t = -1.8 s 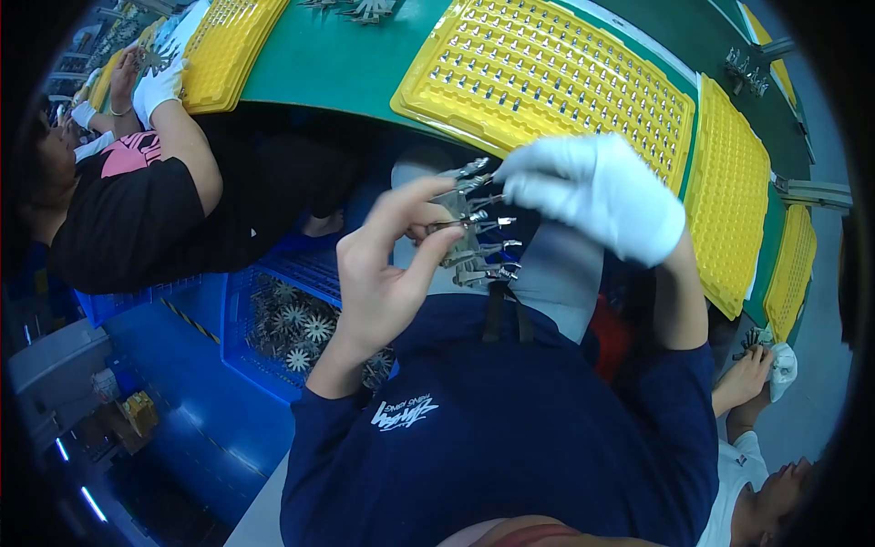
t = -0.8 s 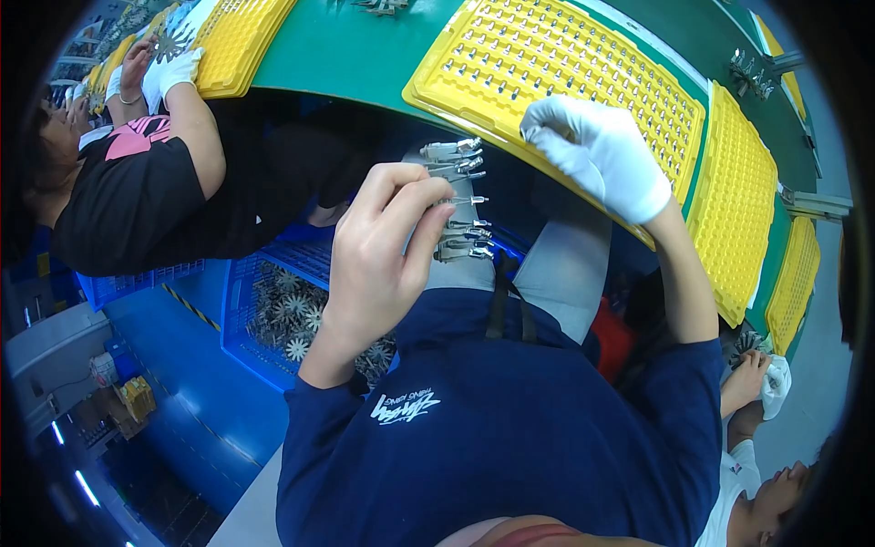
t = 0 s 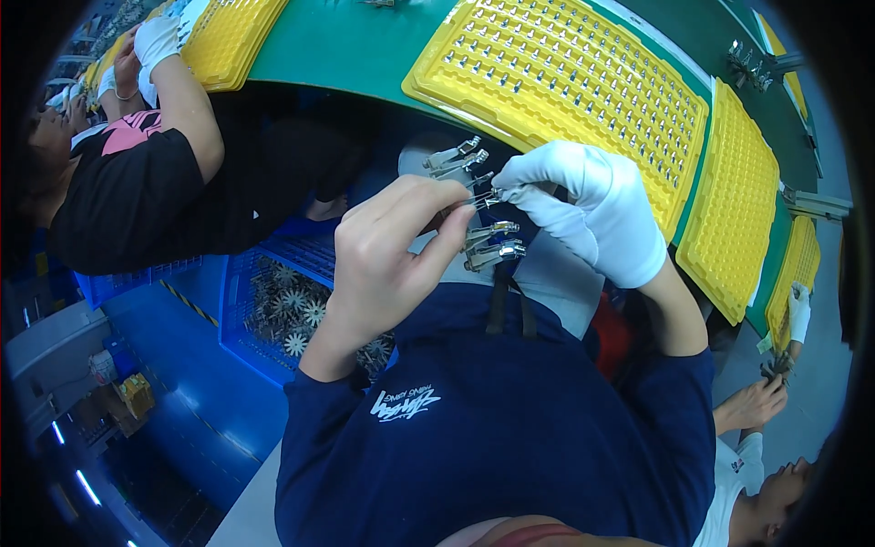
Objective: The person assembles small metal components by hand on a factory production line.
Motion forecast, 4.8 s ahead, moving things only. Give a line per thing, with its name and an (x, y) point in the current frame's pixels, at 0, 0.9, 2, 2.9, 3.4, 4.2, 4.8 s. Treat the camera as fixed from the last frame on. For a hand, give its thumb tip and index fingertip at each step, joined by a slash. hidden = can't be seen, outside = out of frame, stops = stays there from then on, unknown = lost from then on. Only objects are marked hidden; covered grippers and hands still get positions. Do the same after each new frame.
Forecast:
star-shaped metal clip fixture: (468, 206) (465, 196) outside outside outside stops
left hand: (463, 212)/(464, 198) (455, 199)/(455, 185) outside outside outside (404, 10)/outside (326, 348)/(321, 359)
right hand: (518, 195)/(503, 176) (558, 175)/(544, 153) (548, 210)/(559, 179) (551, 207)/(557, 182) (561, 196)/(565, 183) (577, 186)/(578, 175) (590, 180)/(590, 168)

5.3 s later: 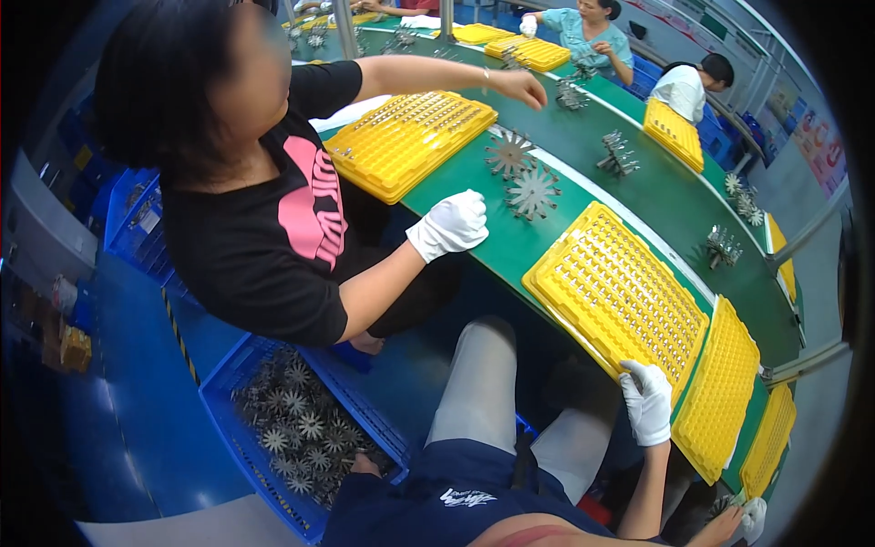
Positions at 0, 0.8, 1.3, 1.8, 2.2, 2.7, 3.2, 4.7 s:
left hand: (365, 462)/(357, 465) (331, 469)/(324, 467) (334, 456)/(326, 451) unknown
right hand: (623, 379)/(626, 367) (607, 379)/(610, 368) (609, 379)/(613, 367) (609, 374)/(611, 364) (610, 373)/(614, 361) (612, 370)/(615, 359) (615, 359)/(619, 349) (586, 309)/(581, 300)

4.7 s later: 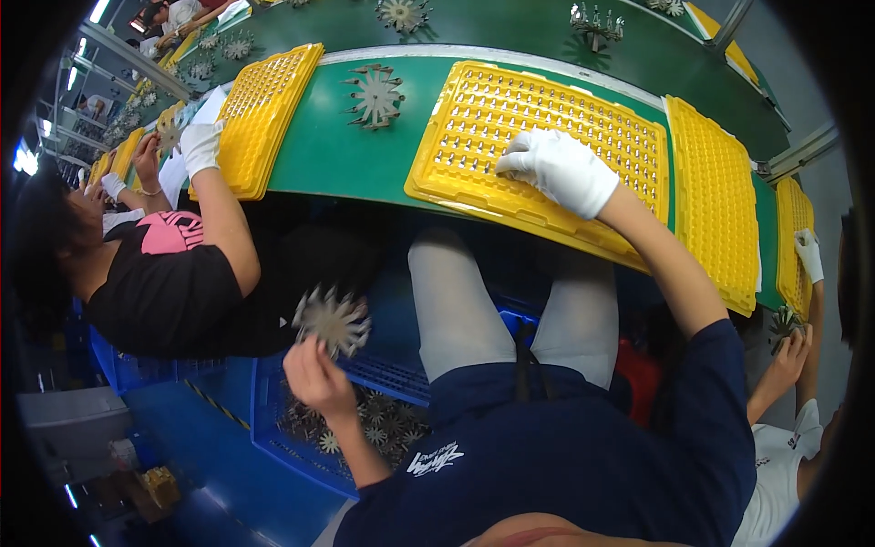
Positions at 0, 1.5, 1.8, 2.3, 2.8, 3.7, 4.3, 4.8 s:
star-shaped metal clip fixture: (332, 321) (439, 290) (445, 284) (399, 291) (402, 292) (433, 283) (403, 286) (436, 293)
small shiny metal part: (499, 171) (458, 276) (453, 276) (399, 280) hidden hidden hidden hidden
small shiny metal part: hidden hidden hidden (485, 164) (482, 161) (431, 274) (397, 269) hidden
left hand: (318, 344)/(311, 336) (442, 297)/(441, 290) (448, 296)/(447, 287) (401, 313)/(374, 305) (389, 295)/(386, 284) (432, 293)/(432, 279) (414, 307)/(388, 293) (420, 297)/(416, 287)
right hand: (518, 176)/(507, 169) (473, 271)/(462, 262) (474, 287)/(455, 271) (500, 169)/(492, 165) (492, 161)/(483, 157) (452, 282)/(448, 265) (491, 166)/(483, 162) (481, 158)/(475, 152)

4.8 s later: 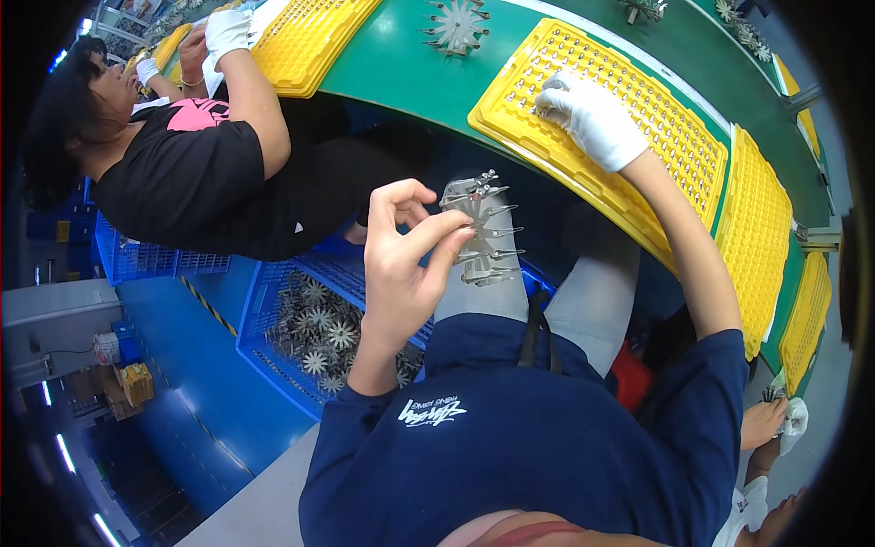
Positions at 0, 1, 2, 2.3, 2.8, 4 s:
star-shaped metal clip fixture: (477, 230) (480, 224) (461, 219) (465, 215) (477, 223) (447, 209)
small shiny metal part: (537, 109) (485, 218) (464, 182) hidden hidden hidden
small shiny metal part: hidden hidden (528, 103) (489, 196) (500, 208) (447, 188)
left hand: (459, 231)/(459, 219) (475, 232)/(480, 223) (455, 231)/(456, 216) (457, 223)/(454, 211) (473, 233)/(471, 219) (447, 231)/(432, 209)
right hand: (545, 115)/(541, 107) (504, 229)/(499, 213) (535, 111)/(530, 103) (506, 209)/(495, 187) (524, 216)/(505, 197) (527, 103)/(518, 96)

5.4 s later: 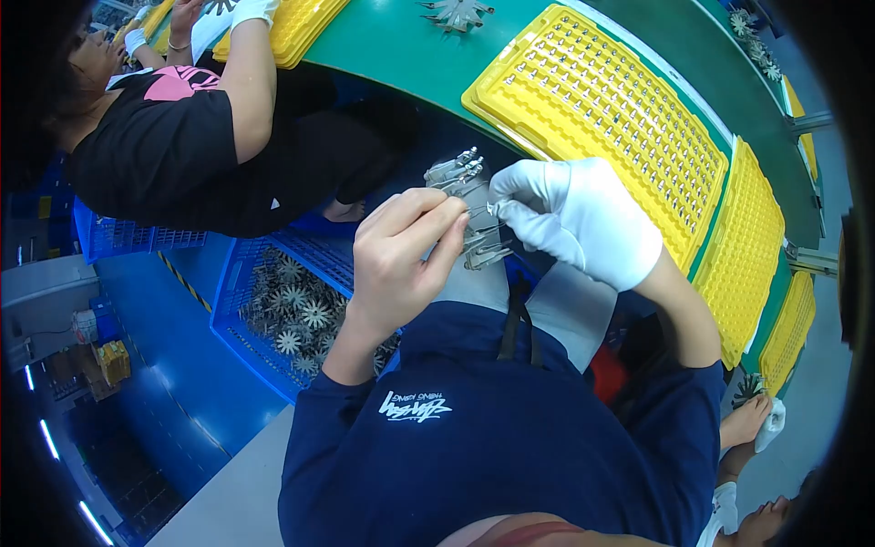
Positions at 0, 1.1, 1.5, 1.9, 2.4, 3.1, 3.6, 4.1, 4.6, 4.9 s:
star-shaped metal clip fixture: (469, 209) (446, 215) (410, 214) (408, 211) (403, 215) (409, 213) (448, 213) (491, 238) (501, 242) (477, 231)
small shiny metal part: (492, 208) (431, 212) hidden hidden hidden hidden hidden hidden hidden hidden
small shiny metal part: hidden hidden hidden hidden hidden (496, 75) (501, 184) (507, 223) hidden hidden
left hand: (459, 222)/(459, 208) (415, 223)/(418, 206) (396, 230)/(384, 209) (397, 226)/(385, 208) (394, 227)/(382, 208) (405, 227)/(390, 206) (444, 233)/(443, 216) (476, 240)/(480, 227) (481, 239)/(489, 227) (449, 246)/(441, 206)
right hand: (506, 212)/(497, 193) (512, 117)/(520, 108) (509, 88)/(507, 81) (507, 75)/(488, 65) (506, 87)/(490, 72) (502, 85)/(495, 75) (521, 190)/(503, 172) (517, 234)/(505, 203) (511, 244)/(498, 205) (673, 220)/(672, 196)

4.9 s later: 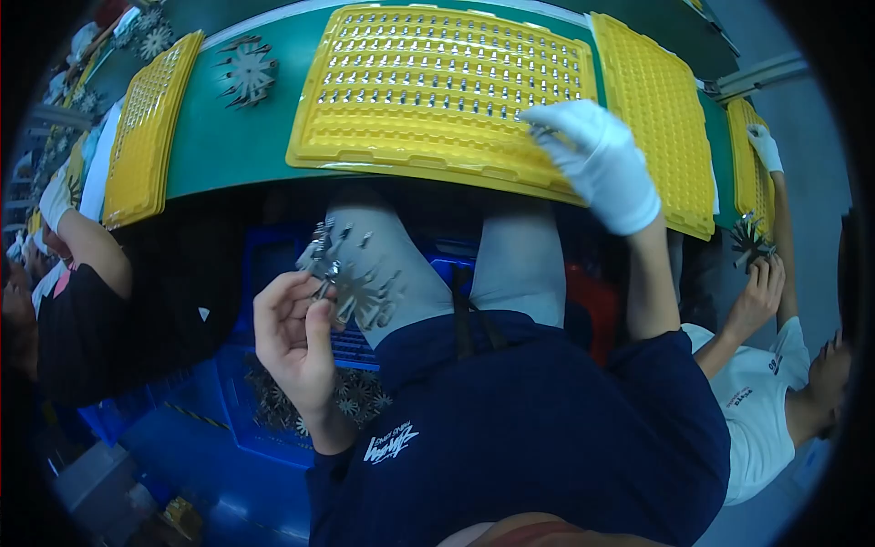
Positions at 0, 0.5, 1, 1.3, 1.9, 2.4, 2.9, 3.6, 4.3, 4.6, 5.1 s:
star-shaped metal clip fixture: (347, 279) (342, 271) (332, 270) (333, 269) (327, 274) (330, 271) (330, 271) (331, 270) (368, 270) (376, 276) (387, 277)
small shiny metal part: hidden hidden hidden hidden hidden hidden (576, 148) (580, 155) (480, 209) (401, 264) (396, 277)
right hand: (543, 142)/(526, 120) (594, 137)/(572, 129) (595, 136)/(575, 129) (600, 139)/(577, 134) (595, 136)/(579, 131) (588, 141)/(579, 131) (588, 157)/(583, 147) (590, 160)/(585, 149) (488, 206)/(485, 200) (416, 276)/(408, 254) (415, 283)/(400, 263)

